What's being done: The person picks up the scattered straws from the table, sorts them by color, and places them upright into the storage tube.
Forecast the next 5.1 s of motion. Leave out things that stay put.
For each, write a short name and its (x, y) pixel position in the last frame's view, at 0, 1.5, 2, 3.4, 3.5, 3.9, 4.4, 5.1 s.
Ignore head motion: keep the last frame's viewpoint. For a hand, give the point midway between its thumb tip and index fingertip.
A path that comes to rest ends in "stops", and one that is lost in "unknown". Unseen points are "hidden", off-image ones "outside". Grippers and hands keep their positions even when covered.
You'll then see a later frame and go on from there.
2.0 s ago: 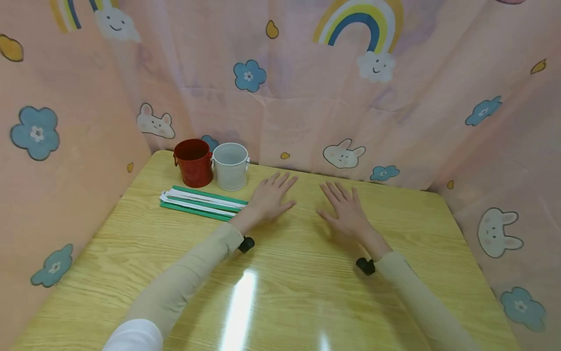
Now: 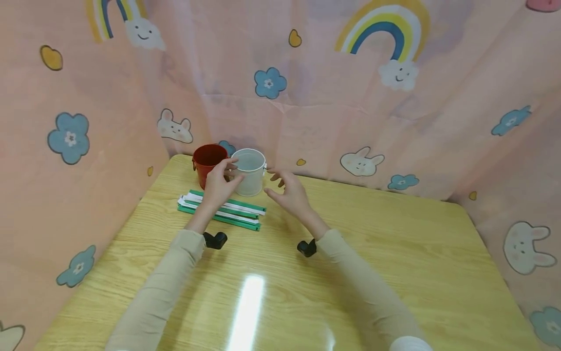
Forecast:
left hand: (250, 167) (205, 157) (208, 158) (217, 161) stops
right hand: (275, 180) (245, 191) (241, 196) (240, 203) (241, 203) (242, 203) (244, 204) (256, 204)

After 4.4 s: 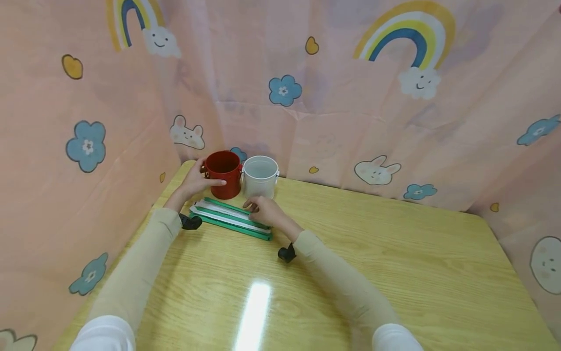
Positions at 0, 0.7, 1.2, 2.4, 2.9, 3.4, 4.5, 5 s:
green wrapped straw: (240, 210) (249, 207) (251, 199) (244, 170) (248, 154) (255, 138) (248, 144) (241, 149)
right hand: (255, 212) (269, 213) (268, 205) (256, 177) (257, 164) (258, 149) (252, 150) (247, 155)

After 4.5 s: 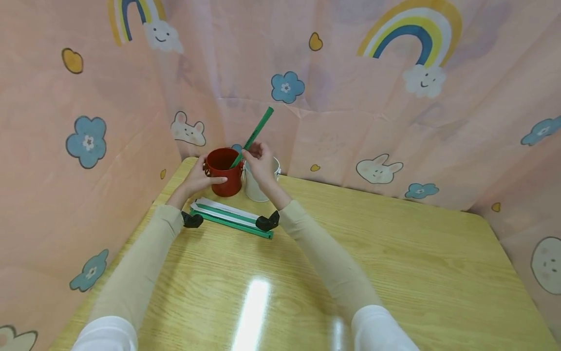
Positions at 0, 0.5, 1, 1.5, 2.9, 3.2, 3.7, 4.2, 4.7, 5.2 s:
green wrapped straw: (250, 141) (242, 147) (238, 158) (236, 153) stops
right hand: (253, 148) (249, 152) (249, 153) (250, 163) (244, 208) (245, 214) (248, 217) stops

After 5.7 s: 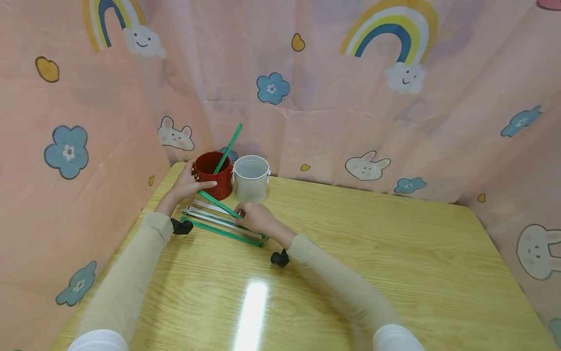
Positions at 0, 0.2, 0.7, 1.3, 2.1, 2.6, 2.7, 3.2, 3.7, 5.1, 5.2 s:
green wrapped straw: (234, 214) (236, 213) (242, 212) (236, 186) (235, 156) (243, 138) (244, 136) (241, 138) (229, 147) (226, 155) (226, 155)
right hand: (243, 218) (247, 219) (254, 219) (245, 199) (240, 170) (242, 150) (242, 147) (241, 145) (233, 154) (234, 175) (234, 179)

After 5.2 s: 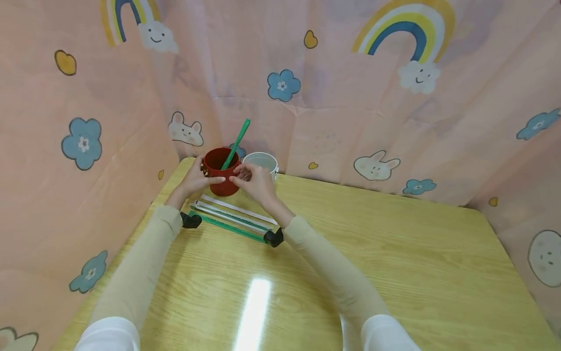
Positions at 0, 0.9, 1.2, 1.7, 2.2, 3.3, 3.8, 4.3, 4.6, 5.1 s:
green wrapped straw: (229, 228) (229, 228) (229, 228) (230, 227) (236, 226) (248, 216) (247, 191) (242, 169) (243, 154) (247, 136)
right hand: (241, 176) (237, 214) (236, 222) (238, 225) (247, 224) (259, 218) (258, 196) (253, 175) (251, 162) (252, 145)

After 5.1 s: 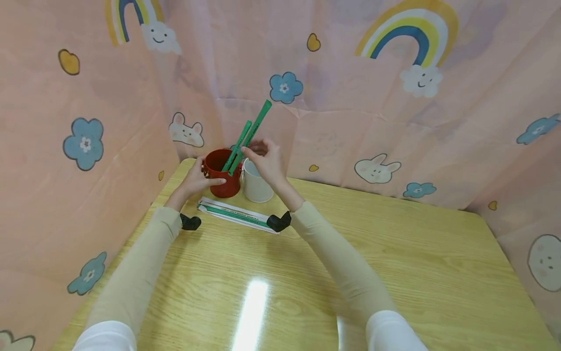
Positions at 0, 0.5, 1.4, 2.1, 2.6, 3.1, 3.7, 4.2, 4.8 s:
green wrapped straw: (249, 137) (250, 136) (240, 148) (238, 162) stops
right hand: (254, 147) (255, 144) (248, 152) (265, 151) (256, 175) (250, 205) (252, 217) stops

